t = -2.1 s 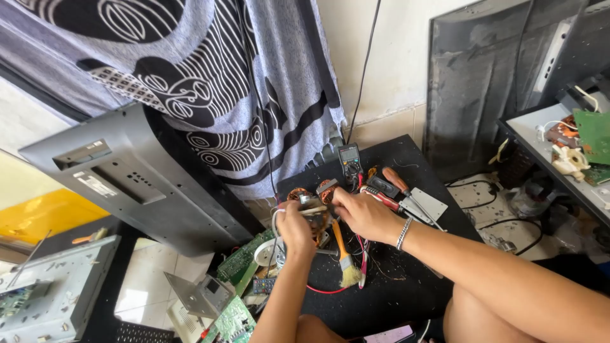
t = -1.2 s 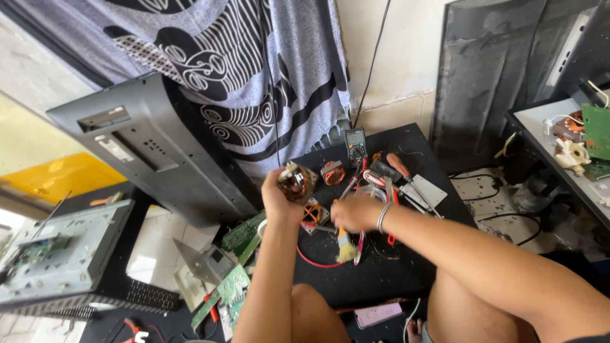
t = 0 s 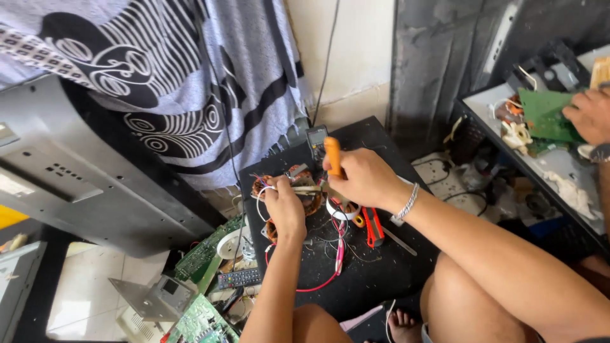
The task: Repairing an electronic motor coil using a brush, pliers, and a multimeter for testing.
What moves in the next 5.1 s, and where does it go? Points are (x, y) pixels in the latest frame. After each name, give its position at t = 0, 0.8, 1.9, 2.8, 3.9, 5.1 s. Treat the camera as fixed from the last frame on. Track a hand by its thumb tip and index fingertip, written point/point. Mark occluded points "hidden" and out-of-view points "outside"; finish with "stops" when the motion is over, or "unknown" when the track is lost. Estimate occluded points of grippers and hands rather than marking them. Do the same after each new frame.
copper-wound motor stator with lead wires: (303, 197) (299, 200) (287, 204) (297, 197) (305, 198) (303, 206)
orange-handled paintbrush: (335, 171) (317, 163) (316, 168) stops
red utility knife: (372, 226) (372, 226) (365, 210) (344, 199) (351, 198) (369, 214)
left hand: (285, 175)/(288, 184) (283, 181)/(288, 184) (265, 184)/(270, 193) (283, 189)/(280, 179) (293, 189)/(289, 177) (283, 195)/(278, 181)
right hand: (329, 178)/(331, 173) (314, 174)/(307, 166) (357, 203)/(362, 181) (322, 193)/(317, 188) (328, 190)/(329, 185) (338, 184)/(342, 183)

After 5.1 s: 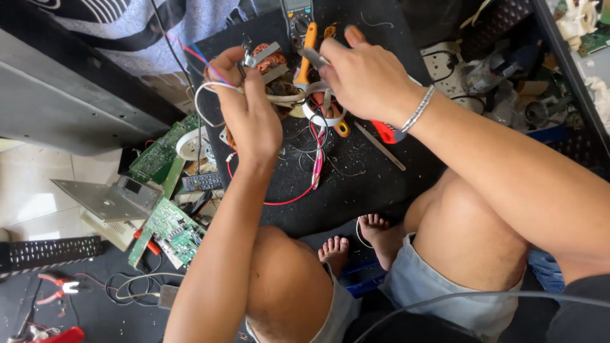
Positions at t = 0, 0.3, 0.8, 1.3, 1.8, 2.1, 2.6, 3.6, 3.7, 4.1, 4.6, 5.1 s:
copper-wound motor stator with lead wires: (278, 93) (279, 89) (279, 78) (273, 81) (264, 93) (264, 94) (265, 93) (268, 95) stops
red utility knife: (367, 111) (356, 112) (342, 101) (337, 103) (337, 83) hidden hidden (377, 70) (376, 72) hidden hidden hidden
left hand: (250, 75)/(242, 52) (237, 51)/(254, 57) (265, 56)/(252, 48) (250, 62)/(250, 62) (228, 60)/(251, 62) (227, 62)/(251, 66) (231, 62)/(256, 69) (236, 60)/(261, 73) (234, 59)/(260, 71) (235, 59)/(259, 73) (236, 61)/(261, 76) (242, 61)/(264, 76)
right hand: (330, 66)/(336, 65) (301, 68)/(312, 70) (301, 89)/(291, 45) (293, 97)/(289, 59) (302, 73)/(294, 85) (300, 77)/(300, 90) (301, 80)/(294, 95) (296, 75)/(302, 89) (298, 80)/(299, 94) (293, 74)/(299, 91) (294, 72)/(294, 91) (292, 74)/(288, 87)

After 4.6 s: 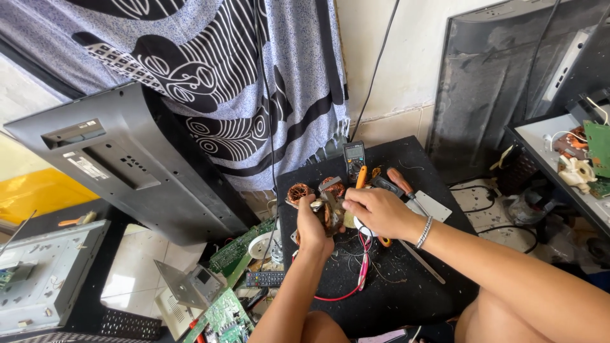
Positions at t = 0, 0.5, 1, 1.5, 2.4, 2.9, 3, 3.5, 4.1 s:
left hand: (310, 189)/(325, 200) (314, 189)/(327, 200) (310, 189)/(323, 200) (314, 190)/(326, 201) (320, 192)/(331, 204) (322, 192)/(333, 206) (322, 192)/(332, 206) (324, 194)/(333, 207) (319, 194)/(328, 205)
right hand: (349, 201)/(348, 213) (348, 202)/(344, 209) (349, 204)/(344, 213) (349, 203)/(341, 212) (343, 203)/(353, 212) (347, 205)/(348, 218) (347, 197)/(352, 208) (350, 198)/(349, 200) (348, 211)/(339, 207)

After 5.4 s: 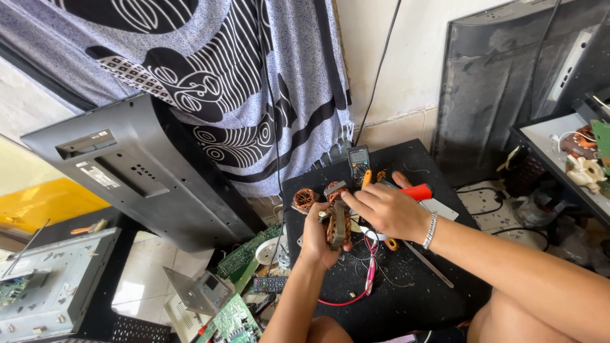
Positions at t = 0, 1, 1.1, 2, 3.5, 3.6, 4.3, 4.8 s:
right hand: (361, 200)/(340, 193) (355, 202)/(365, 211) (347, 218)/(358, 227) (347, 224)/(358, 226) (356, 204)/(346, 205) (349, 227)/(346, 226) (352, 213)/(341, 216) (350, 211)/(336, 210)

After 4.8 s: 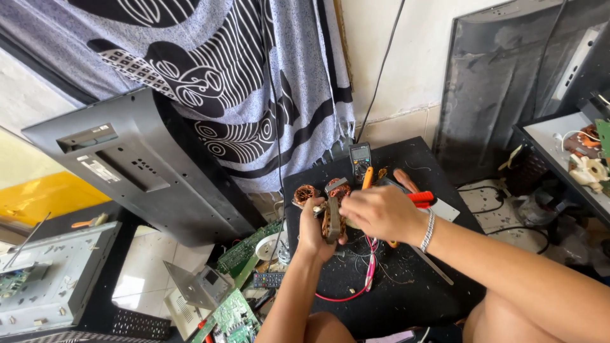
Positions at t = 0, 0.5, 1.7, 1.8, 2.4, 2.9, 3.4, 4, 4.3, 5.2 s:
copper-wound motor stator with lead wires: (332, 220) (330, 221) (330, 213) (323, 209) (324, 209) (335, 199) (346, 195) (362, 177) (341, 196) (330, 209)
red utility knife: (408, 198) (405, 200) (405, 205) (404, 205) (384, 218) (414, 243) (398, 244) (398, 240) (397, 258) (384, 218)
left hand: (322, 193)/(330, 207) (320, 194)/(330, 206) (313, 191)/(323, 202) (302, 196)/(320, 192) (303, 196)/(320, 191) (324, 201)/(320, 189) (348, 209)/(334, 180) (337, 197)/(333, 185) (340, 185)/(330, 183) (313, 193)/(332, 197)
right hand: (349, 205)/(335, 205) (343, 214)/(336, 215) (348, 212)/(341, 208) (351, 223)/(352, 221) (344, 238)/(326, 195) (354, 206)/(349, 188) (355, 200)/(354, 190) (374, 176)/(378, 185) (353, 205)/(359, 202) (372, 192)/(369, 193)

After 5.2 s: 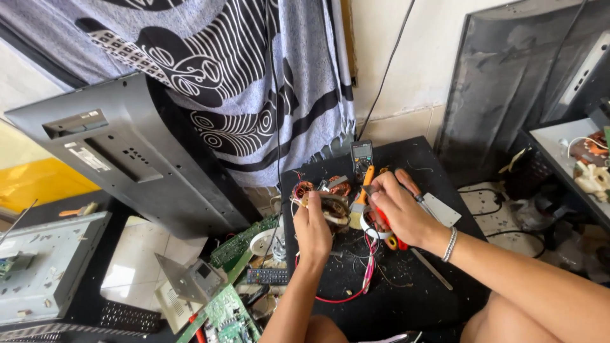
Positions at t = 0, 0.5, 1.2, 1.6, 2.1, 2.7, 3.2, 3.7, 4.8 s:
copper-wound motor stator with lead wires: (331, 210) (336, 209) (335, 225) (339, 228) (343, 237) (346, 240) (351, 243) (352, 239) (351, 210)
red utility knife: (387, 222) (394, 243) (406, 216) (429, 200) (417, 187) (420, 188) (441, 220) (416, 251) (421, 225)
left hand: (314, 192)/(334, 197) (318, 190)/(325, 202) (326, 198)/(334, 213) (333, 203)/(336, 220) (338, 207)/(336, 229) (343, 212)/(341, 232) (339, 206)/(341, 230) (329, 193)/(343, 213) (356, 216)/(337, 197)
right hand: (376, 194)/(372, 195) (357, 205)/(356, 198) (370, 201)/(365, 198) (370, 222)/(369, 225) (366, 230)/(367, 225) (365, 234)/(366, 226) (369, 224)/(363, 222) (369, 229)/(353, 213) (391, 185)/(387, 175)

